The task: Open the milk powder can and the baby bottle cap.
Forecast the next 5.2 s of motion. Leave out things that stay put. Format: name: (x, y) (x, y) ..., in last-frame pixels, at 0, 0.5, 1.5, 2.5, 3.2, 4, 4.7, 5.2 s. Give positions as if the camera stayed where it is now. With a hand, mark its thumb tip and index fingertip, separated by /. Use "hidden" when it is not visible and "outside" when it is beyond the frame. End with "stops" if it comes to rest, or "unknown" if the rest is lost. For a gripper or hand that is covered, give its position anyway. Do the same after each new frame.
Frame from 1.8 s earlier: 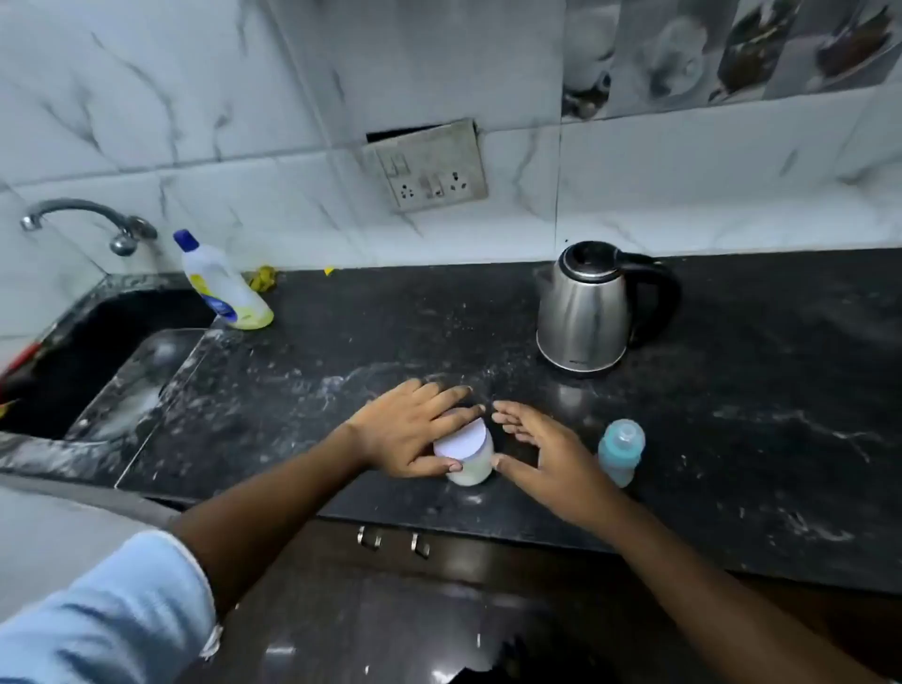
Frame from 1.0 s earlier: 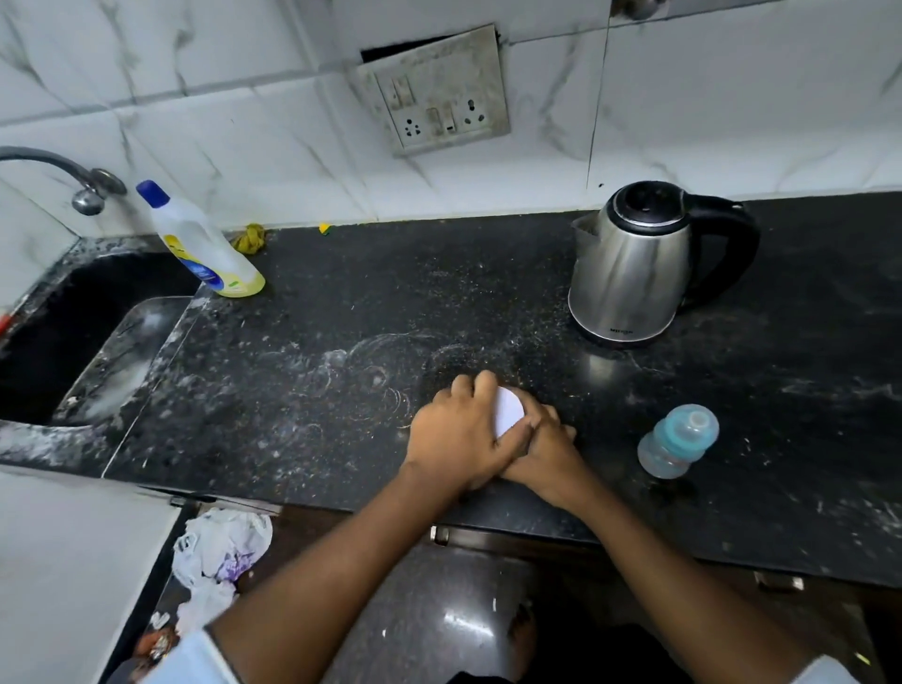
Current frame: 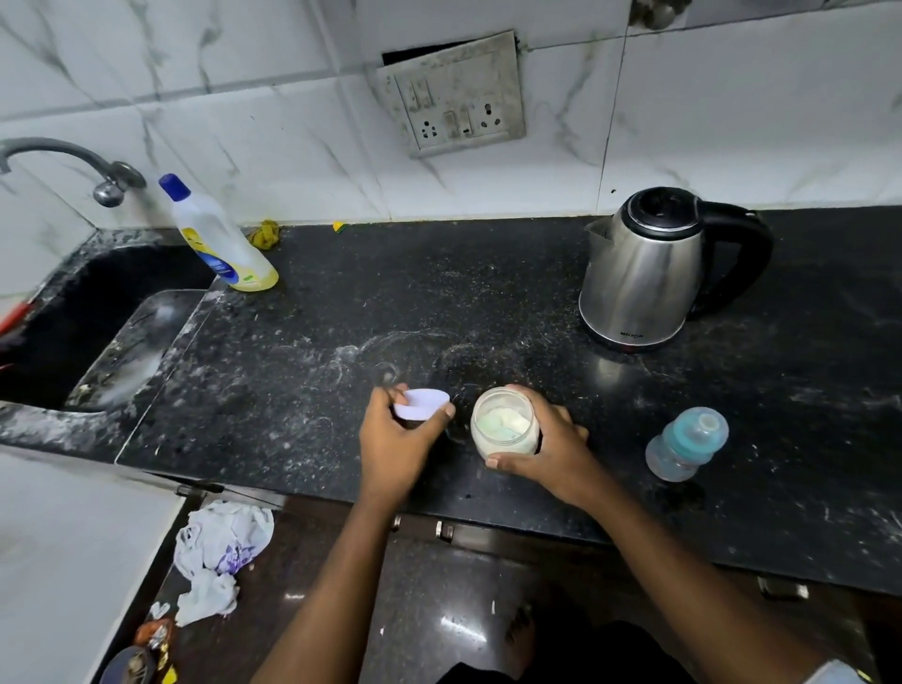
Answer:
round lavender jar lid: (420, 405) (421, 434) stops
clear baby bottle: (672, 457) (672, 457) (658, 449) (670, 454) (747, 434) (833, 440) (747, 407) (751, 434)
clear plastic bottle cap: (702, 429) (702, 429) (687, 423) (796, 407) stops
turquoise bottle ring with teat: (692, 439) (692, 439) hidden (683, 435) (730, 369) (818, 349) (727, 342) (777, 376)
left hand: (450, 410)/(408, 410) (454, 435)/(399, 395) (714, 475)/(700, 441) (710, 474)/(686, 428) (785, 380)/(748, 353) (853, 358)/(804, 312) (774, 412)/(755, 378) (767, 433)/(757, 382)
right hand: (487, 462)/(507, 384) (484, 470)/(514, 382) (677, 439)/(708, 427) (780, 430)/(805, 404) (742, 449)/(704, 414) (849, 443)/(763, 433) (762, 429)/(790, 341) (749, 413)/(786, 314)

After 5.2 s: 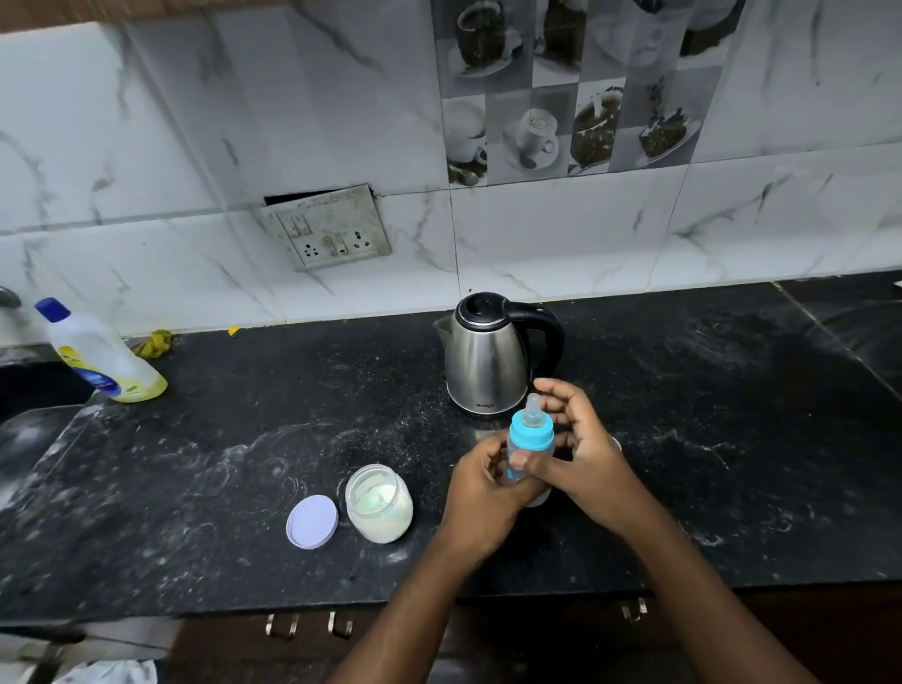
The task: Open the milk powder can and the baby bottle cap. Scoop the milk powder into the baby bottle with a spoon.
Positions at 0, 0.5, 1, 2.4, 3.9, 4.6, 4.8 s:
glass jar of milk powder: (378, 503) (378, 503) (378, 503) (375, 502) (386, 486) (384, 498) (390, 499)
clear baby bottle: (530, 472) (528, 468) (527, 493) (497, 491) stops
turquoise bottle ring with teat: (531, 427) (607, 394) (630, 489) (613, 504) stops
left hand: (546, 471)/(536, 433) (549, 488)/(527, 453) (548, 514)/(527, 478) (410, 526)/(345, 472) (412, 509)/(356, 455) (414, 514)/(361, 467) (416, 519)/(365, 469)
right hand: (517, 456)/(535, 383) (587, 416)/(588, 372) (610, 508)/(622, 477) (385, 480)/(369, 488) (417, 519)/(392, 514) (419, 507)/(392, 513) (422, 518)/(397, 524)

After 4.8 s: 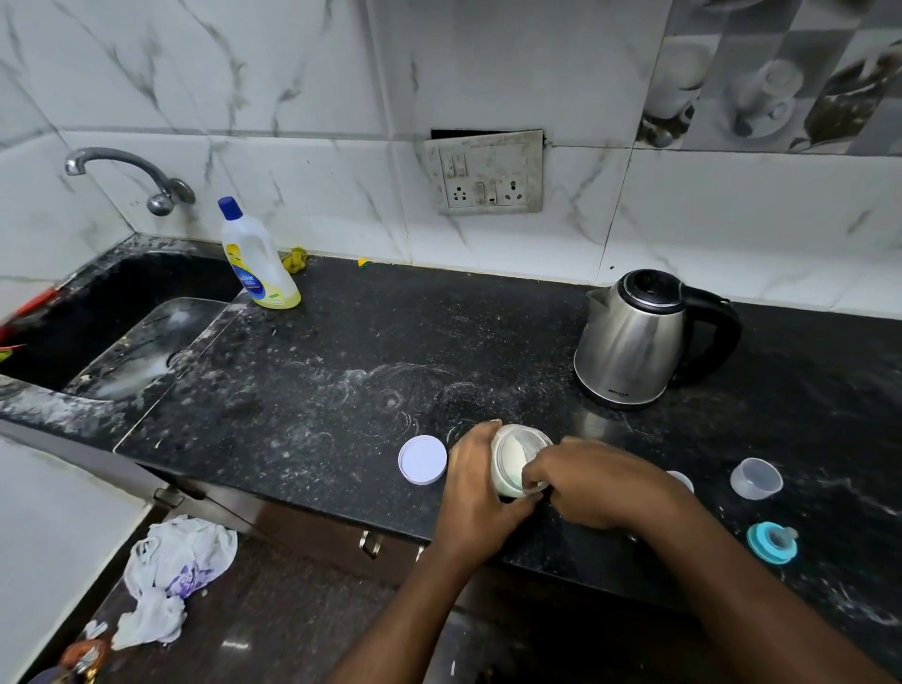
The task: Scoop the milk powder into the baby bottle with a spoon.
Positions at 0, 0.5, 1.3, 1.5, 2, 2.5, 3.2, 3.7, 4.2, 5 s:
glass jar of milk powder: (516, 461) (508, 470) (509, 468) (509, 467) (508, 471) (506, 472) (505, 464) (501, 457) (493, 454) (498, 459)
small mint-green measuring spoon: hidden (518, 480) (510, 475) (507, 465) (509, 482) (507, 488) (522, 451) (518, 442) (555, 422) (710, 450)
left hand: (545, 489)/(498, 425) (533, 500)/(494, 431) (535, 499)/(500, 425) (531, 496)/(497, 424) (533, 499)/(501, 427) (531, 503)/(498, 428) (527, 500)/(489, 415) (523, 490)/(487, 412) (524, 488)/(482, 426) (692, 535)/(628, 439)
right hand: (556, 491)/(525, 489) (534, 468)/(532, 469) (541, 487)/(537, 479) (534, 472)/(534, 472) (524, 477)/(531, 476) (523, 485)/(519, 479) (547, 444)/(536, 439) (548, 436)/(534, 431) (591, 415)/(581, 412) (765, 465)/(750, 457)

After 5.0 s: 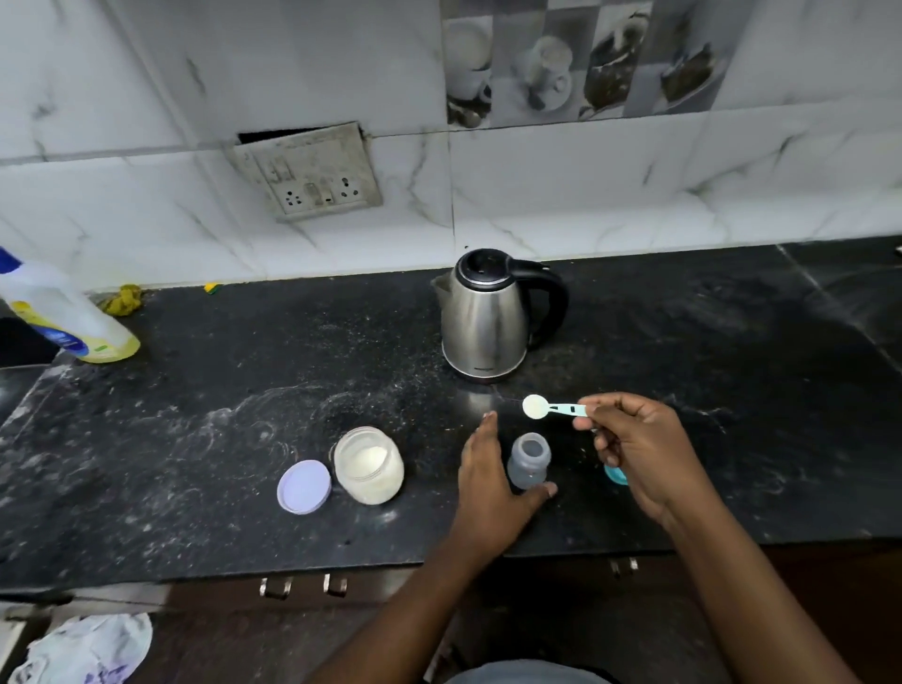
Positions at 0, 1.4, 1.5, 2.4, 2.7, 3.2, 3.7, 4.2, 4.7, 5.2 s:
clear baby bottle: (528, 463) (548, 425) (551, 424) (552, 428) (546, 425) (541, 424) (528, 447) stops
small mint-green measuring spoon: (552, 408) (580, 394) (580, 394) (577, 400) (569, 404) (566, 405) (611, 375) (528, 393) (365, 451) (370, 457)
left hand: (552, 487)/(490, 414) (577, 442)/(558, 390) (579, 443)/(560, 393) (584, 447)/(563, 396) (575, 443)/(555, 394) (568, 443)/(553, 396) (550, 472)/(537, 435) (546, 479)/(490, 417) (433, 526)/(398, 489) (512, 492)/(471, 437)
right hand: (592, 410)/(579, 407) (624, 404)/(616, 393) (624, 405)/(618, 392) (624, 415)/(614, 403) (616, 418)/(606, 406) (609, 418)/(596, 406) (657, 394)/(643, 384) (570, 399)/(559, 392) (372, 429)/(367, 422) (574, 333)/(563, 335)

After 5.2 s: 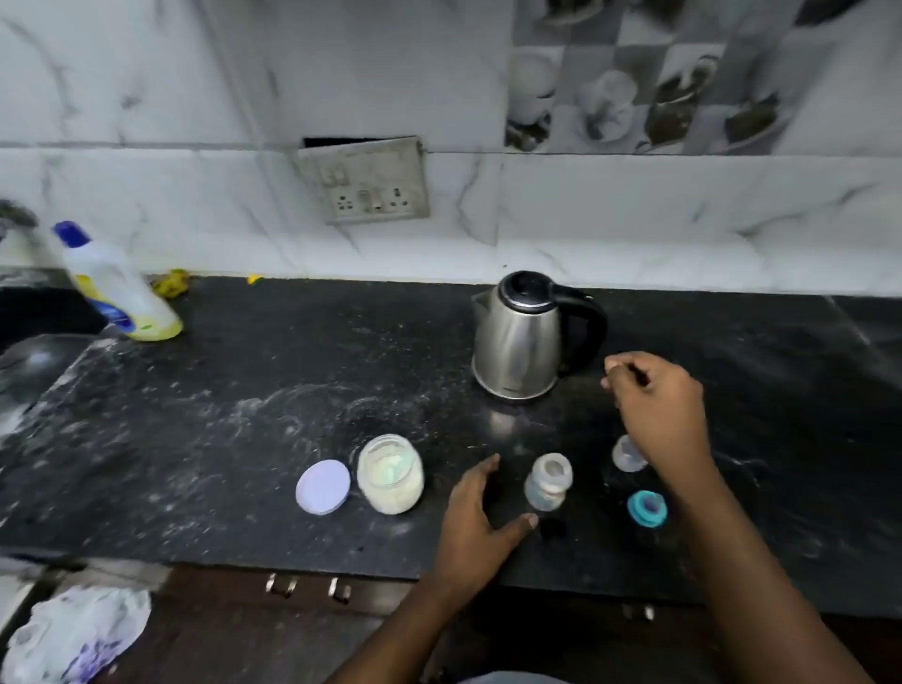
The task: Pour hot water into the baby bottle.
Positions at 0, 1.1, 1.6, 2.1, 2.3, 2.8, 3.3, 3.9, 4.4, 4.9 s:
clear baby bottle: (548, 482) (511, 452) (490, 408) (534, 359) (553, 365) (568, 372) (562, 383) (554, 386) (548, 390) (545, 390)
steel electric kettle: (520, 337) (526, 338) (598, 304) (707, 330) (727, 340) (738, 351) stops
left hand: (536, 519)/(499, 457) (543, 463)/(512, 428) (532, 423)/(501, 382) (559, 386)/(548, 346) (581, 391)/(566, 352) (594, 398)/(583, 354) (589, 407)/(577, 364) (582, 411)/(566, 369) (574, 416)/(560, 376) (571, 416)/(556, 374)
right hand: (618, 366)/(605, 366) (593, 278)/(581, 308) (682, 214)/(678, 248) (811, 170)/(818, 239) (824, 181)/(843, 246) (801, 194)/(854, 236) (793, 187)/(850, 226) (788, 191)/(847, 231) stops

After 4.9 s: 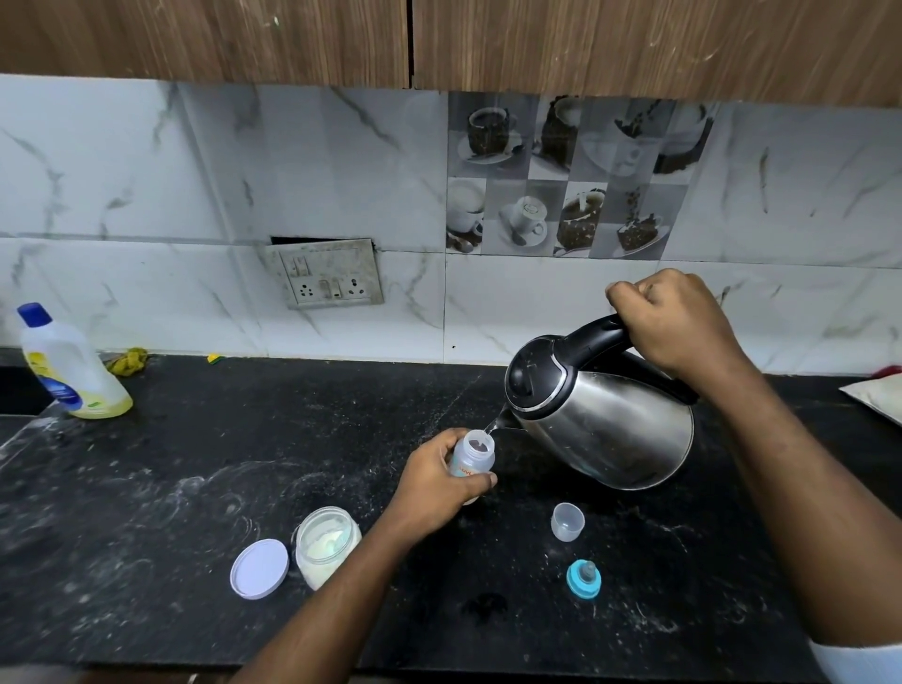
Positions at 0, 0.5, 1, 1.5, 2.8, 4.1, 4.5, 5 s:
clear baby bottle: (472, 457) (475, 457) (471, 464) (474, 464) (477, 467) (481, 459) (475, 458) (453, 497)
steel electric kettle: (599, 412) (596, 415) (598, 414) (603, 411) (606, 412) (590, 428) (557, 408) (482, 411)
left hand: (493, 480)/(481, 441) (497, 480)/(483, 441) (496, 488)/(482, 452) (496, 488)/(483, 453) (500, 491)/(487, 453) (505, 480)/(490, 440) (499, 477)/(484, 439) (476, 518)/(458, 479)
right hand: (619, 290)/(661, 322) (615, 295)/(656, 325) (618, 293)/(658, 324) (622, 288)/(660, 321) (621, 285)/(664, 314) (611, 313)/(653, 339) (626, 317)/(629, 340) (552, 366)/(544, 377)

